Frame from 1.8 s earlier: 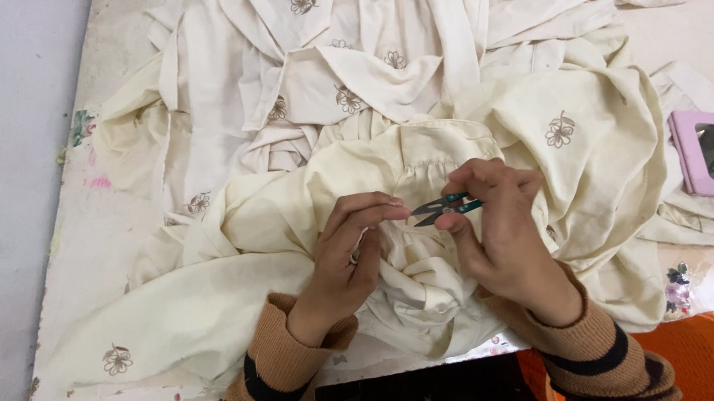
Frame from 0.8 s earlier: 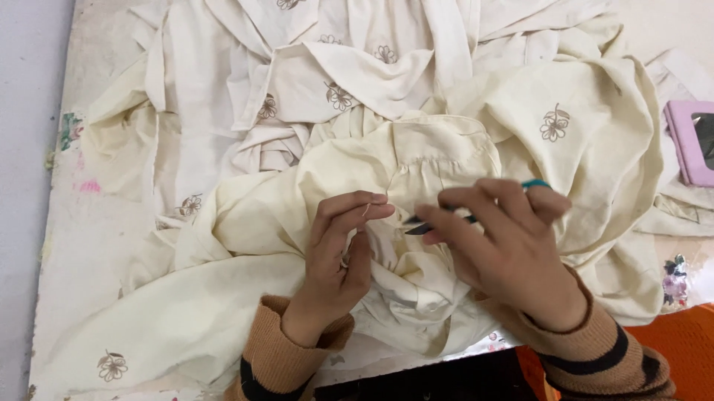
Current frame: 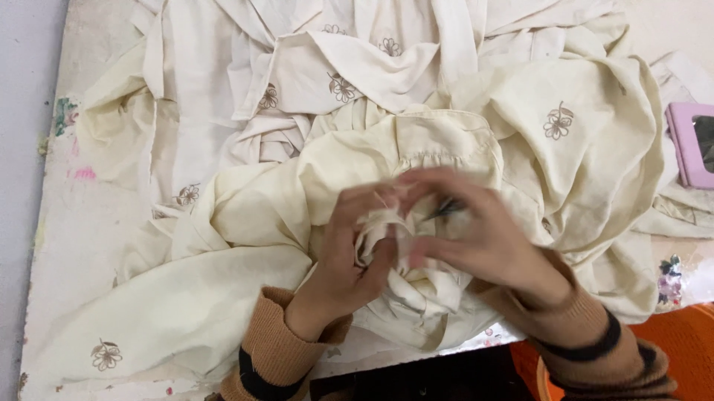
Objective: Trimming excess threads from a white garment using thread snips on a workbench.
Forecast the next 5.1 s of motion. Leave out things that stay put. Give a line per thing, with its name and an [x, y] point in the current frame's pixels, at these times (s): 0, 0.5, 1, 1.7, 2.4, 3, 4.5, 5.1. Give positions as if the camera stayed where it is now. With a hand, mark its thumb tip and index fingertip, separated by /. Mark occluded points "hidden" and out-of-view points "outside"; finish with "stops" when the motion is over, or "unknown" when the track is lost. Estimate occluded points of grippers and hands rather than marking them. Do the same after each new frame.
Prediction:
teal-handled thread snips: [448, 206] [526, 212] [535, 207] [459, 205] [482, 260] [511, 265] [476, 227] [453, 248]
cream embroidered garment: [404, 217] [405, 207] [414, 204] [412, 208] [408, 209] [404, 211] [403, 209] [403, 205]
left hand: [381, 236]/[389, 199] [371, 208]/[377, 210] [397, 216]/[407, 209] [390, 216]/[406, 206] [373, 207]/[392, 208] [393, 222]/[381, 219] [371, 265]/[361, 263] [380, 269]/[371, 261]
right hand: [415, 247]/[418, 185] [451, 196]/[458, 174] [472, 195]/[476, 177] [462, 190]/[449, 192] [424, 228]/[433, 219] [466, 281]/[460, 247] [492, 234]/[463, 212] [433, 258]/[429, 247]

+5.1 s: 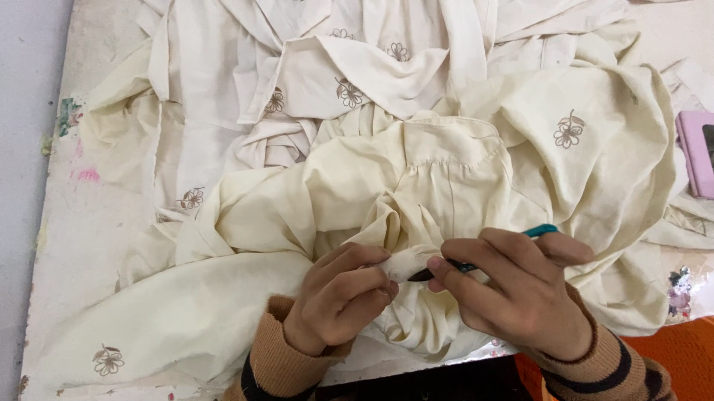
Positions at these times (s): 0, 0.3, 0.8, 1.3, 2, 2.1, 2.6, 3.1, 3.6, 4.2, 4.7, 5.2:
teal-handled thread snips: [466, 263] [464, 265] [466, 257] [495, 169] [465, 277] [476, 260] [471, 270] [508, 213] [509, 280] [596, 199] [494, 267] [494, 278]
left hand: [389, 282]/[381, 275] [392, 284]/[385, 280] [390, 280]/[381, 275] [380, 301]/[340, 223] [380, 262]/[389, 277] [377, 244]/[362, 264] [377, 234]/[380, 225] [385, 240]/[384, 240] [403, 251]/[397, 258] [383, 244]/[396, 255] [404, 259]/[407, 262] [411, 259]/[406, 255]
right hand: [445, 273]/[440, 261] [433, 269]/[434, 262] [450, 272]/[448, 255] [446, 188]/[446, 165] [408, 271]/[417, 245] [415, 248]/[423, 236] [432, 232]/[415, 249] [477, 204]/[468, 185] [467, 273]/[450, 284] [556, 169]/[553, 170] [423, 266]/[435, 228] [453, 306]/[465, 284]

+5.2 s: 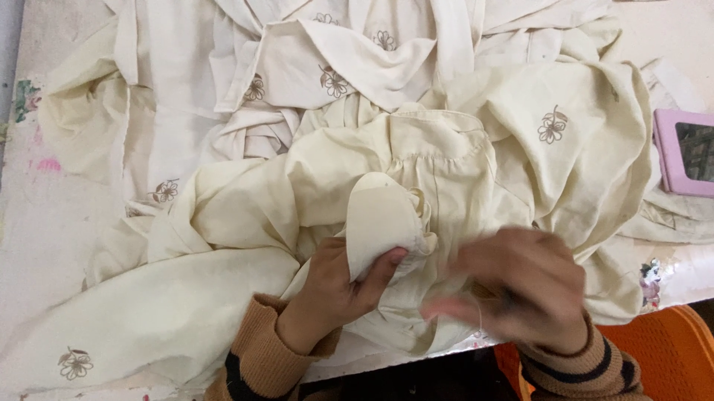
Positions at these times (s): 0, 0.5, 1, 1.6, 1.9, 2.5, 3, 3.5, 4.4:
teal-handled thread snips: [483, 276] [483, 288] [481, 259] [519, 255] [469, 272] [446, 248] [539, 219] [440, 237] [449, 223]
cream embroidered garment: [397, 211] [397, 210] [391, 209] [381, 211] [388, 210] [390, 209] [386, 215] [397, 226] [397, 219]
left hand: [400, 256]/[394, 252] [408, 259]/[385, 261] [402, 260]/[376, 267] [363, 234]/[363, 246] [386, 246]/[371, 247] [385, 246]/[369, 261] [393, 240]/[373, 236] [384, 212]/[343, 185] [398, 246]/[362, 205]
right hand: [442, 305]/[454, 283] [429, 258]/[434, 258] [451, 275]/[452, 250] [498, 271]/[495, 245] [418, 261]/[433, 254] [434, 239]/[441, 235] [466, 213]/[458, 206] [395, 209]/[409, 206] [398, 212]/[392, 211]

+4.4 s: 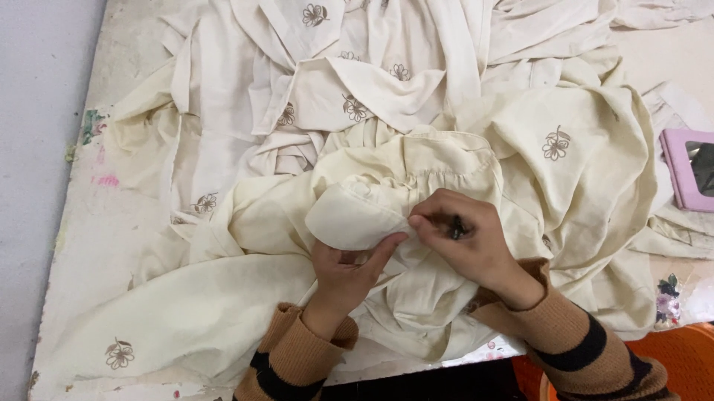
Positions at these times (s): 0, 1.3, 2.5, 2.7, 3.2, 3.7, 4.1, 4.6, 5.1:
teal-handled thread snips: [456, 227] [434, 214] [461, 253] [466, 217] [440, 240] [490, 261] [408, 338] [455, 283] [516, 255]
left hand: [411, 250]/[380, 213] [387, 241]/[340, 200] [404, 256]/[349, 212] [384, 240]/[327, 201] [383, 244]/[332, 206] [402, 238]/[386, 211] [361, 219]/[354, 213] [377, 281]/[411, 255] [383, 239]/[380, 266]
right hand: [411, 218]/[405, 217] [418, 220]/[418, 202] [426, 229]/[433, 227] [443, 246]/[459, 194] [427, 236]/[414, 227] [452, 259]/[431, 254] [389, 320]/[387, 313] [404, 276]/[407, 262] [480, 222]/[473, 232]

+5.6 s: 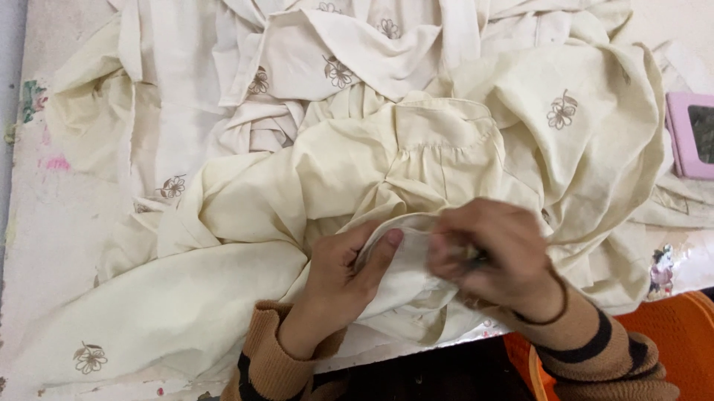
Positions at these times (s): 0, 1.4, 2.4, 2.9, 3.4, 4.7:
teal-handled thread snips: [477, 260] [455, 210] outside [504, 400] [449, 337] [440, 362]
cream embroidered garment: [404, 204] [404, 206] [428, 332] [423, 344] [435, 337] [424, 293]
left hand: [395, 235]/[404, 238] [373, 209]/[376, 232] outside [393, 378]/[406, 345] [404, 376]/[417, 350] [394, 373]/[400, 357]
right hand: [434, 232]/[430, 231] [404, 214]/[400, 194] outside outside/[446, 355] [439, 334]/[446, 325] [416, 347]/[406, 335]

